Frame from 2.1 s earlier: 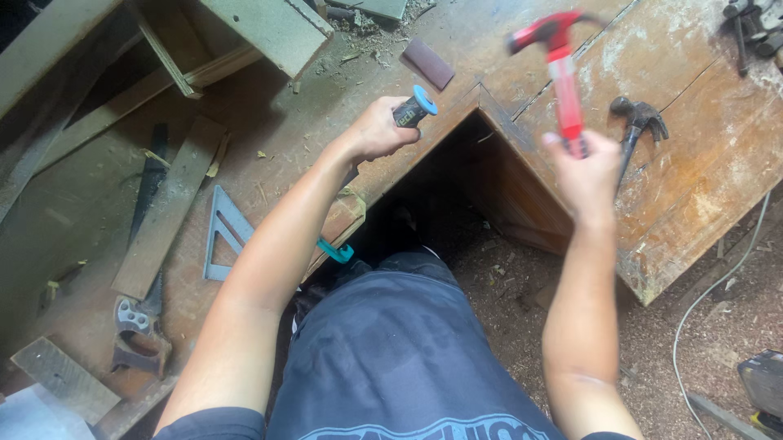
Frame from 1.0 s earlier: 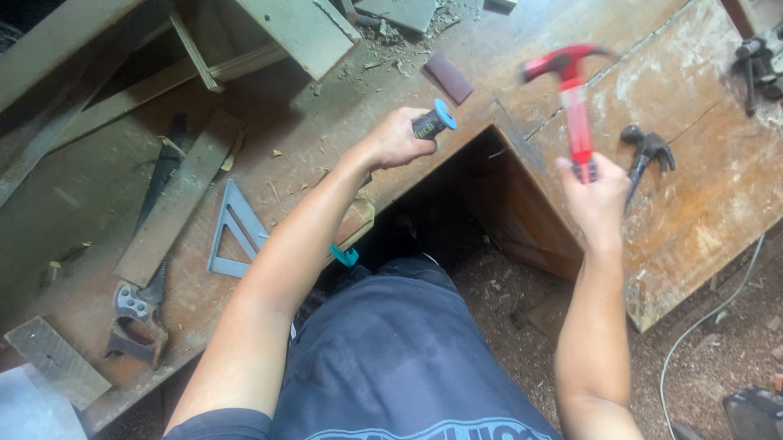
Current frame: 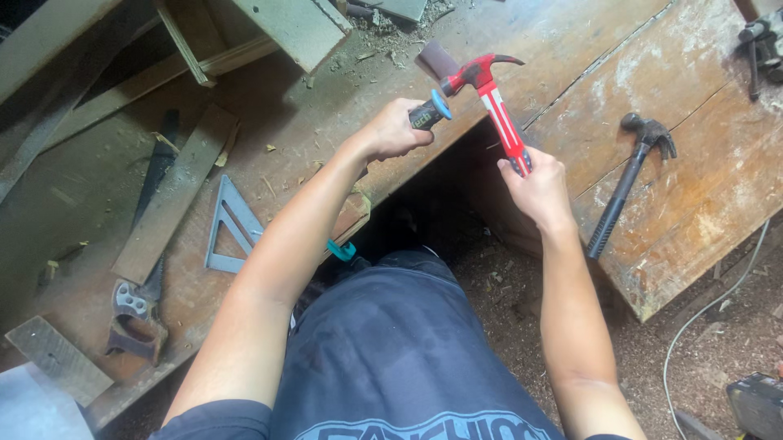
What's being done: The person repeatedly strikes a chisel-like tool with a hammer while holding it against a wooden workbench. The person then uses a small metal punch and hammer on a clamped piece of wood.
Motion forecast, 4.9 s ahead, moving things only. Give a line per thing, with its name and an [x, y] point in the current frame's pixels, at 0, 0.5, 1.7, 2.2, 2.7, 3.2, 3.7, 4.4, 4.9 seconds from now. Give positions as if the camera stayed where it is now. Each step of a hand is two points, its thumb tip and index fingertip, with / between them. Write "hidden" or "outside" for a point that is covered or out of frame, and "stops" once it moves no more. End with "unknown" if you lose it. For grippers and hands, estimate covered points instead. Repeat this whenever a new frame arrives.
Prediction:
red claw hammer: [502, 122] [512, 110] [636, 69] [548, 102] [498, 131] [498, 128] [515, 120] [524, 95] [552, 96]
chisel with black handle and blue cap: [391, 134] [390, 133] [389, 140] [391, 137] [389, 140] [388, 137] [384, 145] [408, 136] [407, 139]
left hand: [430, 139]/[436, 125] [428, 137]/[433, 123] [426, 140]/[432, 127] [429, 138]/[429, 128] [424, 141]/[424, 133] [424, 141]/[424, 136] [423, 133]/[420, 124] [444, 124]/[434, 99] [441, 122]/[434, 109]
right hand: [513, 153]/[523, 154] [507, 157]/[520, 160] [583, 119]/[589, 135] [526, 145]/[537, 151] [497, 168]/[508, 170] [496, 167]/[508, 163] [509, 155]/[520, 158] [521, 138]/[535, 146] [540, 135]/[551, 141]

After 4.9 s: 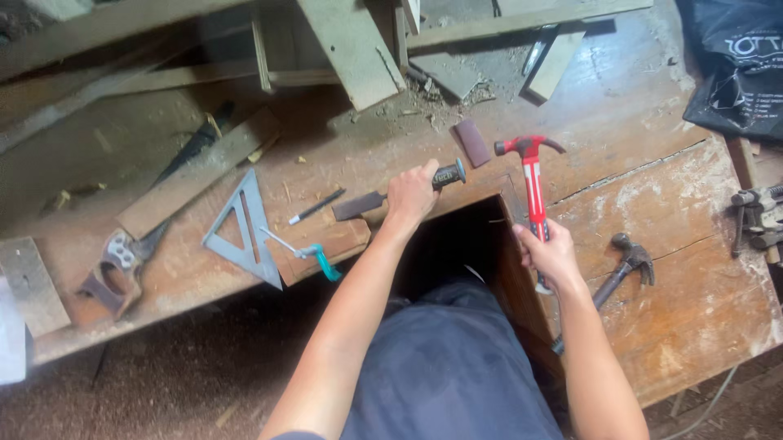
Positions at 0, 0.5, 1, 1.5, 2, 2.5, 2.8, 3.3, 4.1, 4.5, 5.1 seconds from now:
red claw hammer: [535, 196] [546, 176] [507, 199] [519, 194] [554, 178] [527, 178] [562, 162] [511, 189] [505, 183] [498, 180] [523, 172]
chisel with black handle and blue cap: [401, 191] [401, 186] [405, 189] [401, 188] [403, 184] [404, 182] [403, 182] [403, 185] [394, 181] [388, 185] [411, 177]
left hand: [436, 185]/[432, 172] [436, 182]/[433, 171] [438, 186]/[434, 172] [437, 185]/[433, 170] [437, 181]/[433, 167] [437, 178]/[434, 162] [436, 178]/[431, 161] [432, 175]/[429, 164] [424, 174]/[423, 158] [421, 179]/[415, 165] [446, 170]/[446, 158]
right hand: [517, 225]/[525, 233] [525, 216]/[532, 226] [506, 222]/[516, 232] [505, 223]/[515, 234] [520, 209]/[528, 220] [510, 207]/[522, 217] [536, 195]/[547, 207] [510, 214]/[522, 222] [498, 214]/[512, 223] [496, 209]/[510, 218] [507, 204]/[517, 212]

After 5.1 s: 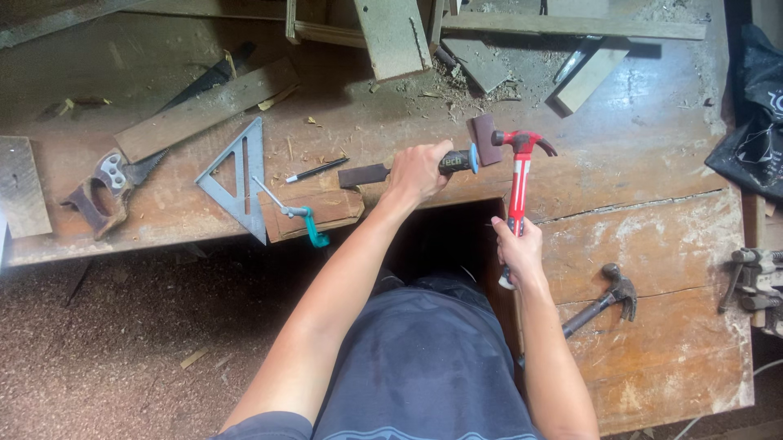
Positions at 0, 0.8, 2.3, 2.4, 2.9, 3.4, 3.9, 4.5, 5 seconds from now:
red claw hammer: [517, 192] [525, 192] [511, 197] [511, 195] [511, 195] [511, 185] [512, 183] [509, 189] [542, 178]
chisel with black handle and blue cap: [407, 169] [358, 172] [409, 169] [395, 172] [390, 159] [387, 165] [406, 163] [399, 161] [396, 157]
left hand: [443, 171]/[446, 158] [394, 165]/[394, 155] [441, 176]/[444, 155] [434, 170]/[434, 160] [426, 148]/[425, 142] [418, 162]/[422, 145] [444, 157]/[446, 151] [433, 156]/[437, 148] [429, 151]/[432, 140]
right hand: [494, 219]/[501, 229] [501, 218]/[508, 230] [490, 223]/[499, 236] [491, 223]/[499, 236] [491, 222]/[501, 234] [494, 213]/[505, 228] [492, 214]/[501, 229] [499, 213]/[508, 227] [513, 206]/[520, 223]

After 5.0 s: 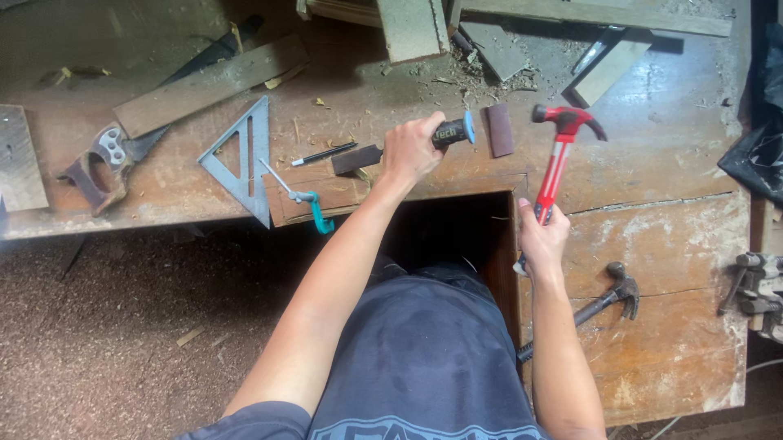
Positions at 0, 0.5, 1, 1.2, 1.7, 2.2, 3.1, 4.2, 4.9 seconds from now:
red claw hammer: [552, 172] [559, 164] [515, 168] [549, 160] [564, 162] [518, 178] [551, 167] [537, 169] [521, 174]
right hand: [520, 200]/[527, 217] [517, 197]/[522, 211] [495, 200]/[504, 214] [514, 189]/[521, 209] [525, 196]/[534, 211] [502, 211]/[513, 226] [527, 201]/[536, 215] [513, 200]/[522, 215] [498, 203]/[506, 218]

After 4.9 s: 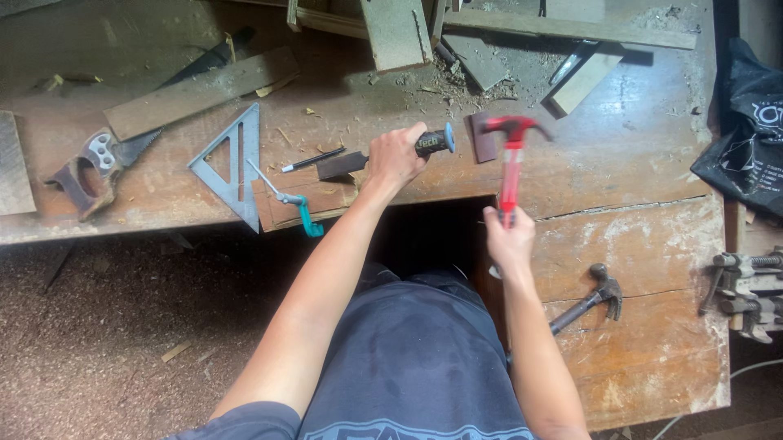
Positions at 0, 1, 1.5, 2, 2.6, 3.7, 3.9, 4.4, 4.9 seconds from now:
red claw hammer: [510, 178] [491, 182] [510, 177] [531, 174] [490, 183] [508, 182] [508, 183] [455, 182] [388, 185]
chisel with black handle and blue cap: [385, 154] [385, 157] [383, 153] [384, 151] [341, 165] [392, 146] [390, 146] [287, 142] [141, 159]
left hand: [415, 151]/[420, 140] [418, 153]/[421, 142] [421, 155]/[419, 141] [418, 155]/[419, 142] [378, 161]/[384, 139] [431, 135]/[428, 131] [431, 134]/[428, 131] [321, 115]/[307, 105] [95, 133]/[110, 139]
right hand: [489, 207]/[498, 222] [483, 208]/[491, 217] [492, 208]/[499, 221] [490, 210]/[496, 222] [478, 214]/[490, 225] [483, 215]/[490, 222] [484, 216]/[493, 224] [440, 216]/[453, 226] [377, 219]/[387, 228]

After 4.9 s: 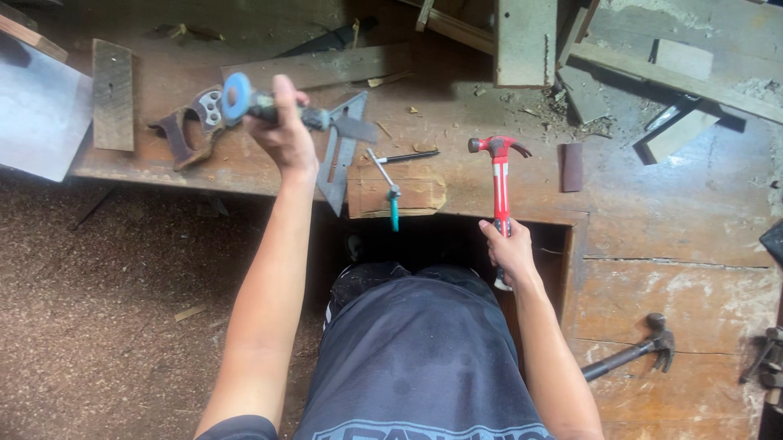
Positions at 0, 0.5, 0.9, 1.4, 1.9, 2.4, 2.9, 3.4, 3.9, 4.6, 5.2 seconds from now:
red claw hammer: [502, 193] [473, 168] [466, 130] [463, 124] [457, 124] [456, 121] [456, 121] [456, 120] [453, 121] stops
chisel with black handle and blue cap: [306, 117] [278, 165] [286, 150] [305, 153] [306, 157] [296, 163] [290, 159] [287, 159] [291, 159] [295, 157] [298, 153]
left hand: [283, 83]/[283, 91] [250, 140]/[247, 140] [268, 133]/[265, 136] [289, 136]/[286, 142] [293, 138]/[290, 142] [277, 147]/[276, 152] [266, 143]/[266, 150] [262, 143]/[262, 147] [262, 145]/[264, 150] [272, 141]/[272, 146] [280, 134]/[276, 138]
right hand: [482, 224]/[491, 234] [455, 198]/[465, 208] [463, 167]/[477, 174] [464, 159]/[480, 164] [459, 160]/[475, 163] [458, 158]/[472, 161] stops

